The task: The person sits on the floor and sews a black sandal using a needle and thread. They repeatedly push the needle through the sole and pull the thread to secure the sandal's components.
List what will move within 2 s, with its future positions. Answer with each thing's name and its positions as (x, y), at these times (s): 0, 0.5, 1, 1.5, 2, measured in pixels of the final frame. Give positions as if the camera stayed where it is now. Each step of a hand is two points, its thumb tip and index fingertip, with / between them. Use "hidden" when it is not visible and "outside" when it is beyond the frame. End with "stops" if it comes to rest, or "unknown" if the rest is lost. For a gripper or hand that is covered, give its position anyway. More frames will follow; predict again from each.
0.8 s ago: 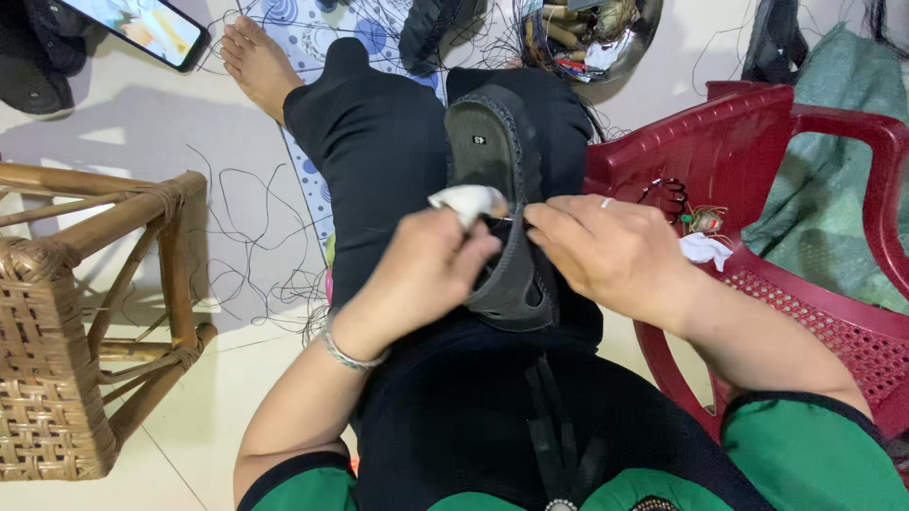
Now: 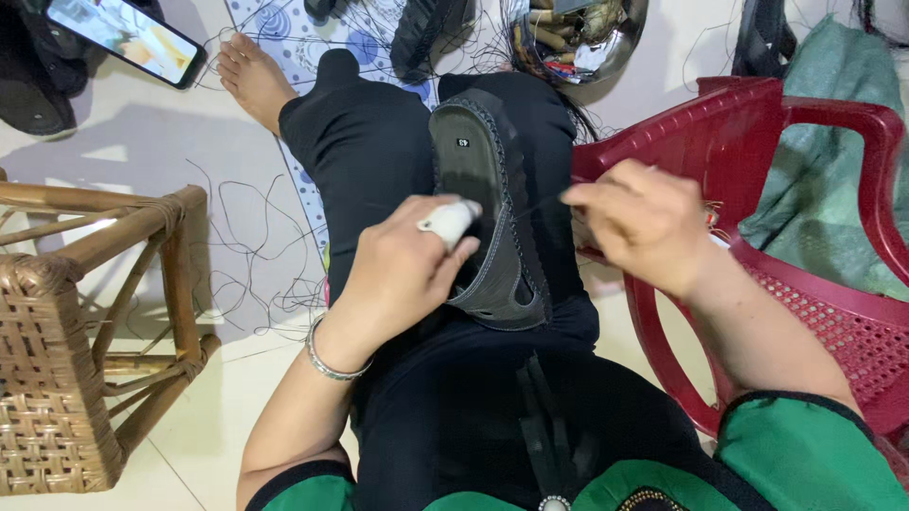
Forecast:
black sandal: (490, 210) (485, 191) stops
black sewing thread: (540, 203) (371, 179) (378, 183) (380, 177) (390, 187)
left hand: (465, 238)/(466, 209) (217, 144)/(209, 180) (152, 136)/(211, 196) (49, 112)/(126, 136) (158, 133)/(170, 180)
right hand: (594, 198)/(564, 198) (735, 39)/(738, 50) (183, 3)/(200, 17) (572, 237)/(546, 241) (641, 104)/(649, 74)

